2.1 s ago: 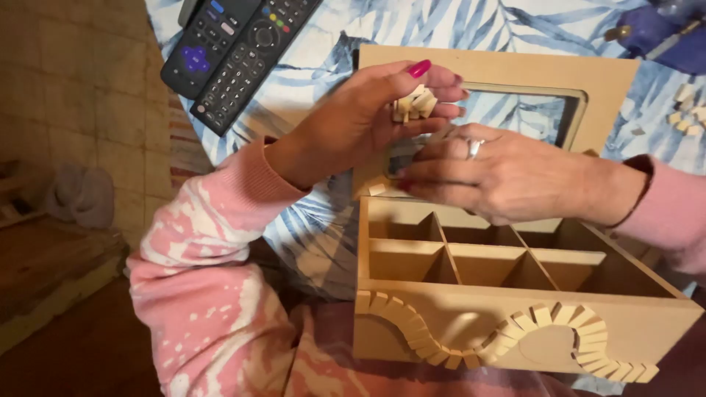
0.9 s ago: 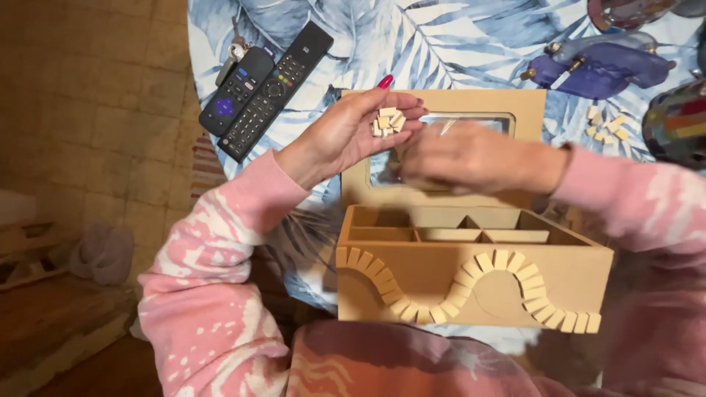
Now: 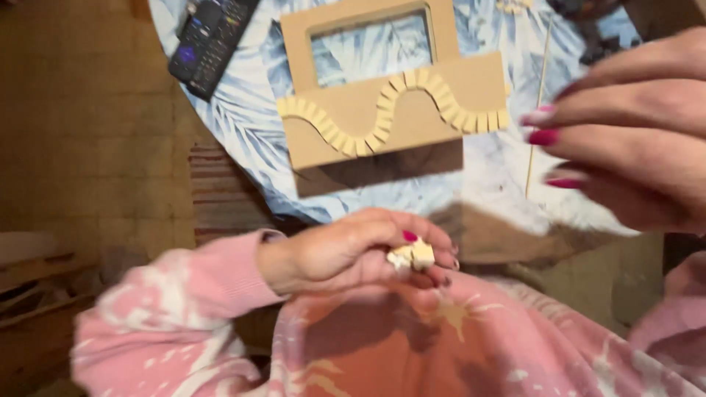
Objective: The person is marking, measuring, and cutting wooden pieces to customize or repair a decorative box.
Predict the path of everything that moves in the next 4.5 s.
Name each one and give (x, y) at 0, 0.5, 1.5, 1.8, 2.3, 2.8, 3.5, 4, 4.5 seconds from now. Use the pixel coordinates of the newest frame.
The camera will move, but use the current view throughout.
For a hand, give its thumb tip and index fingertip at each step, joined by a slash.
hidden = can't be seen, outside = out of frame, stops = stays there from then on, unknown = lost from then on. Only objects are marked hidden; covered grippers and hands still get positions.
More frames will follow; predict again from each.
wooden box with windowed lid: (386, 94) (386, 94) (386, 94) (386, 94) (367, 86) (369, 87) (363, 86) (366, 94) (366, 97)
handful of small yellow tile pieces: (411, 256) (421, 221) (432, 179) stops
left hand: (405, 235)/(443, 242) (427, 207)/(437, 197) (315, 258)/(326, 239) (263, 202)/(259, 184) (313, 180)/(262, 97) (308, 160)/(276, 97) (306, 161)/(275, 100) (309, 162)/(266, 103) (314, 155)/(232, 86)
right hand: (545, 172)/(548, 135) (495, 241)/(488, 232) outside outside outside outside outside (456, 43)/(423, 26) (463, 58)/(435, 38)

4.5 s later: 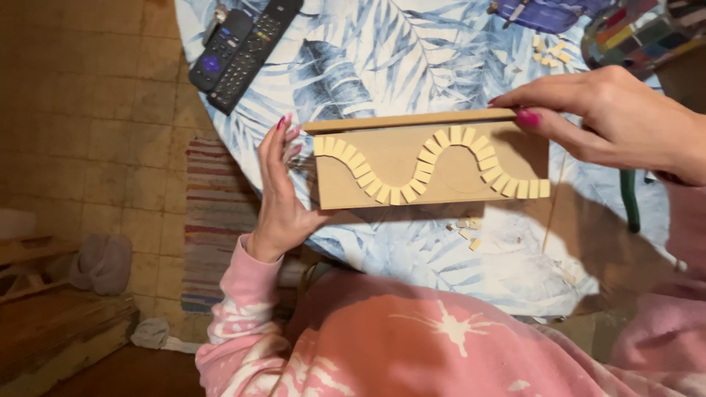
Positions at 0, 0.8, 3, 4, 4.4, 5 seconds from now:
wooden box with windowed lid: (428, 160) (432, 166) outside outside hidden hidden
left hand: (353, 199)/(282, 120) (355, 220)/(324, 124) outside outside (288, 77)/(265, 35) (467, 235)/(467, 194)
right hand: (529, 123)/(502, 98) (527, 198)/(532, 109) outside unknown

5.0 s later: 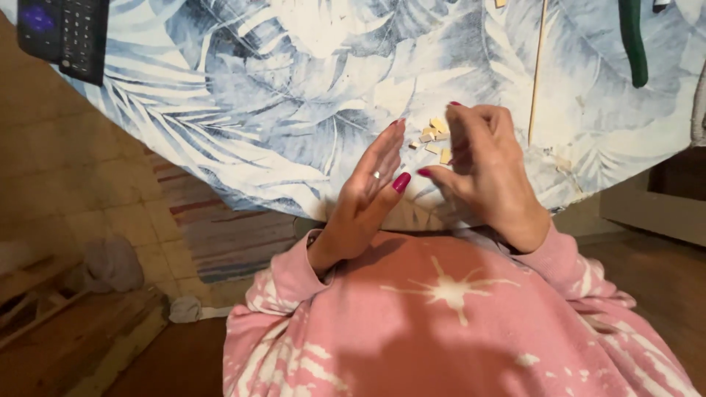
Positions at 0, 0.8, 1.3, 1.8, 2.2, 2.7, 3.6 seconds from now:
handful of small yellow tile pieces: (434, 138) (421, 142) (412, 166) (368, 173) (374, 175) (386, 173) (386, 160)
left hand: (397, 185)/(394, 127) (392, 185)/(394, 137) (379, 166)/(398, 137) (339, 155)/(372, 149) (345, 154)/(384, 149) (366, 155)/(405, 145) (362, 138)/(409, 125)
right hand: (426, 169)/(450, 109) (424, 161)/(420, 140) (408, 171)/(404, 154) (431, 171)/(436, 127) (428, 165)/(423, 140) (415, 200)/(400, 165) (438, 148)/(433, 130)

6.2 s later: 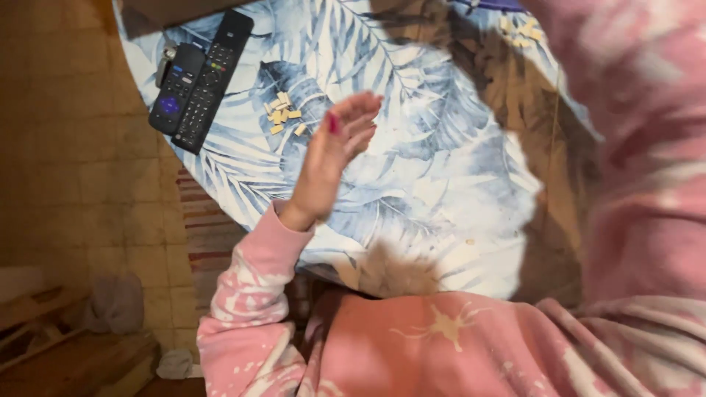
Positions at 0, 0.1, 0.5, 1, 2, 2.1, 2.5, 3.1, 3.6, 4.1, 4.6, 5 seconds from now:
yellow rectangular tile: hidden hidden (441, 196) (457, 209) (487, 219) (485, 193) (470, 199) (476, 230) stops
white marker with black cap: (628, 129) (628, 129) (628, 129) (628, 129) (628, 129) (639, 114) (639, 109) (513, 250) (551, 274) (553, 271) (556, 283) (543, 288)
left hand: (340, 123)/(367, 99) (304, 112)/(360, 95) (399, 193)/(401, 156) (410, 209)/(408, 171) (464, 213)/(466, 186) (469, 246)/(482, 181) (443, 250)/(456, 187) (469, 265)/(458, 250) (483, 287)/(468, 308) (487, 288)/(486, 271) (482, 290)/(479, 312) (477, 292)/(479, 295)

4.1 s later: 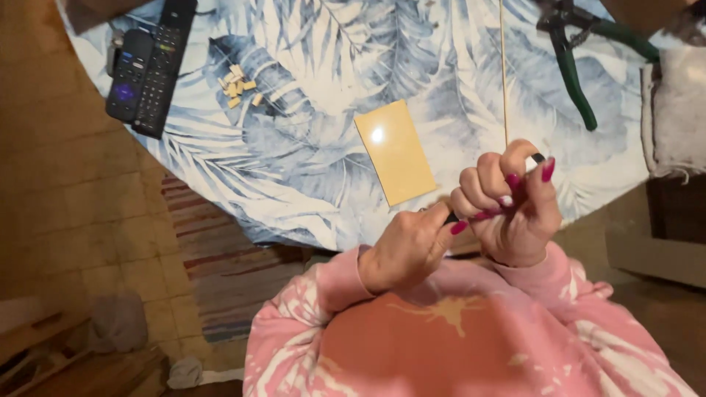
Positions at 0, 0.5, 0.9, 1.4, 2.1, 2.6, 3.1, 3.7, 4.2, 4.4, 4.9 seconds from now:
white marker with black cap: (502, 190) (507, 201) (494, 207) (483, 198) (462, 167) (473, 162) (513, 148) (599, 94) (644, 82) (643, 85) (646, 103)
green-handled tile nippers: (576, 40) (576, 40) (576, 40) (576, 40) (576, 40) (576, 40) (576, 40) (576, 40) (629, 29) (627, 33) (636, 42)
left hand: (457, 231)/(455, 215) (449, 230)/(452, 256) (443, 232)/(448, 237) (448, 231)/(444, 220) (411, 190)/(417, 174) (409, 183)/(417, 170) (448, 177)/(439, 117) (516, 75)/(521, 50) (523, 52)/(532, 29) (533, 58)/(537, 39) (530, 61)/(529, 54)
right hand: (549, 166)/(517, 195) (540, 175)/(530, 204) (511, 184)/(512, 211) (490, 166)/(492, 199) (464, 172)/(435, 145) (464, 162)/(475, 164) (498, 136)/(504, 126) (555, 102)/(576, 94) (594, 93)/(616, 91) (595, 94)/(614, 98) (602, 100)/(624, 109)

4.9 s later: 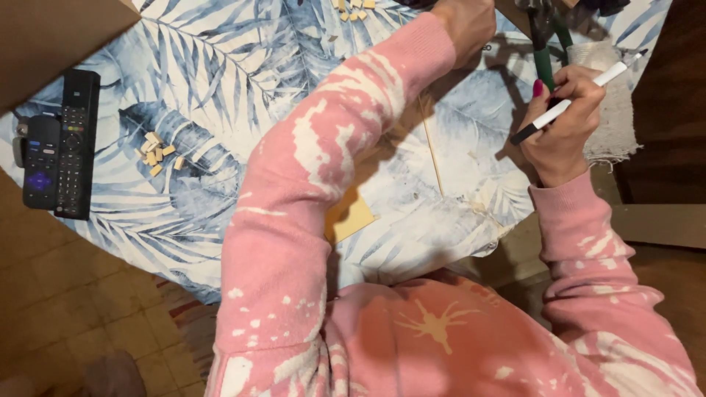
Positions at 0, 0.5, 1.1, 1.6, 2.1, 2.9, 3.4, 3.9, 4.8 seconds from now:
white marker with black cap: (574, 99) (587, 107) (689, 87) (669, 43) (681, 23) hidden hidden hidden (451, 293)
green-handled tile nippers: (546, 39) (560, 44) (514, 66) (501, 79) (503, 77) (505, 65) (514, 57) (478, 79) (478, 79)
metal ruler: (510, 52) (510, 52) hidden hidden hidden (590, 31) (558, 95) (521, 170) (417, 235)
left hand: (468, 40)/(466, 32) (456, 59)/(467, 33) (482, 59)/(496, 36) (480, 61)/(511, 21) (485, 57)/(499, 23) (492, 38)/(503, 11) (487, 29)/(505, 0) (383, 247)/(404, 161) (335, 286)/(343, 276)
right hand: (541, 82)/(564, 90) (553, 91)/(571, 99) (650, 80)/(663, 71) (648, 45)/(685, 31) (655, 41)/(685, 15) (689, 8)/(684, 4) unknown

